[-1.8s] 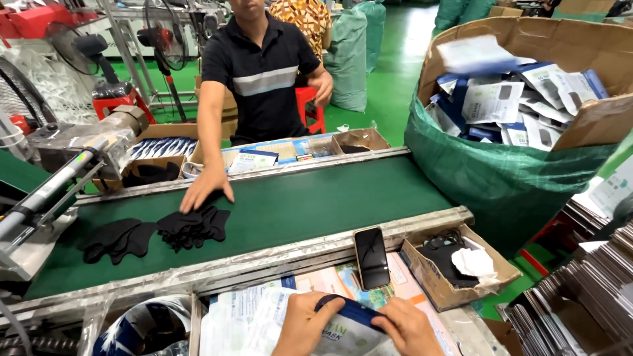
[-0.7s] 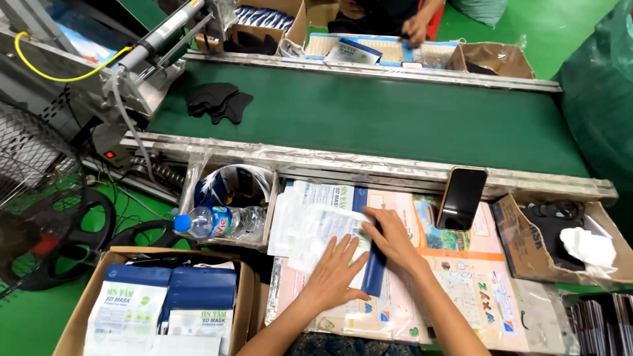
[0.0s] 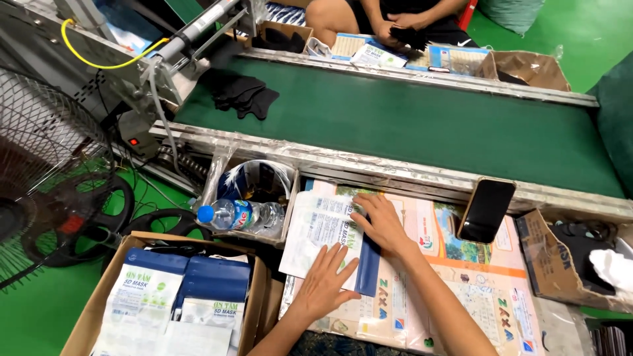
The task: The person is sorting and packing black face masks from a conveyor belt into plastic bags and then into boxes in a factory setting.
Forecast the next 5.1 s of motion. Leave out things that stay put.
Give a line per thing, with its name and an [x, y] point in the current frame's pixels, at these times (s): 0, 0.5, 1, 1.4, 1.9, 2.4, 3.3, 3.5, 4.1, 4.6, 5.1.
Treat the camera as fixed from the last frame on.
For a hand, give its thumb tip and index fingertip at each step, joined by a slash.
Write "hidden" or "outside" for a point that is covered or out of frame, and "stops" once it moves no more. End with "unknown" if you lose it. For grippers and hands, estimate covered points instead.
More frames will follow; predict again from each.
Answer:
stack of black face masks: [244, 95] [244, 95] [244, 95] [244, 95] [304, 92] [433, 213] [464, 269] [453, 283] [440, 284] [447, 271] [418, 255]
stack of empty white and blue bags: [326, 242] [323, 242] [322, 242] [349, 234] stops
left hand: [358, 298]/[355, 260] [356, 291]/[349, 252] [362, 228]/[354, 199] [381, 172]/[379, 150] [313, 115]/[306, 90] [411, 216]/[409, 197] [426, 278]/[429, 265] [440, 300]/[435, 256] [421, 289]/[432, 238] [394, 246]/[384, 232] [378, 242]/[377, 242]
right hand: [354, 216]/[355, 204] [349, 212]/[348, 200] [394, 210]/[392, 201] [411, 215]/[417, 204] [411, 208]/[413, 200] [438, 208]/[437, 181] [466, 283]/[530, 254] [425, 294]/[439, 264] [416, 287]/[435, 251] [423, 280]/[429, 274] [404, 261]/[411, 245]

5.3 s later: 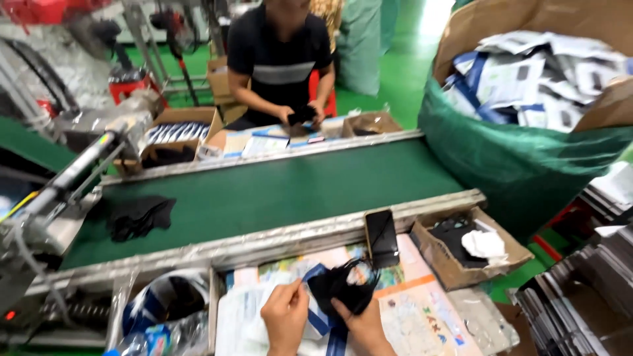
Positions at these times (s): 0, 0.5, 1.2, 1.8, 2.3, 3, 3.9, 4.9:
stack of black face masks: [342, 290] [368, 300] hidden hidden hidden hidden hidden hidden
stack of black face masks: [139, 218] [139, 218] [139, 218] [139, 218] [139, 218] [326, 250] [366, 290] [370, 299]
white and blue mask bag: [302, 305] [334, 313] [362, 292] [355, 279] hidden hidden hidden hidden
left hand: [307, 290]/[304, 277] [362, 308]/[355, 284] [366, 298]/[364, 291] [344, 258]/[345, 259] [271, 213]/[244, 181] [332, 261]/[331, 248] [370, 317]/[354, 275] [385, 348]/[347, 277]
right hand: [335, 303]/[339, 289] [382, 319]/[373, 305] [385, 295]/[383, 278] [385, 283]/[389, 277] unknown

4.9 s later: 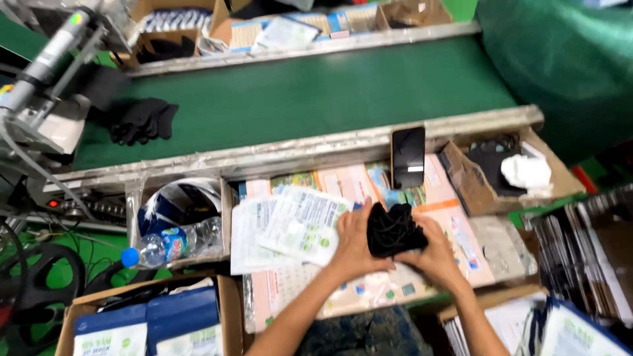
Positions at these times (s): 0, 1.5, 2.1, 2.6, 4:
stack of black face masks: [394, 230] [392, 250] [388, 231] hidden hidden
white and blue mask bag: [307, 225] [310, 229] [323, 236] [377, 219] outside
left hand: [397, 269]/[366, 199] [352, 231]/[350, 234] [373, 223]/[365, 195] [375, 224]/[376, 209] [392, 256]/[389, 227]
right hand: [396, 254]/[406, 218] [392, 253]/[393, 236] [386, 234]/[380, 220] [398, 225]/[392, 215] outside/[598, 65]

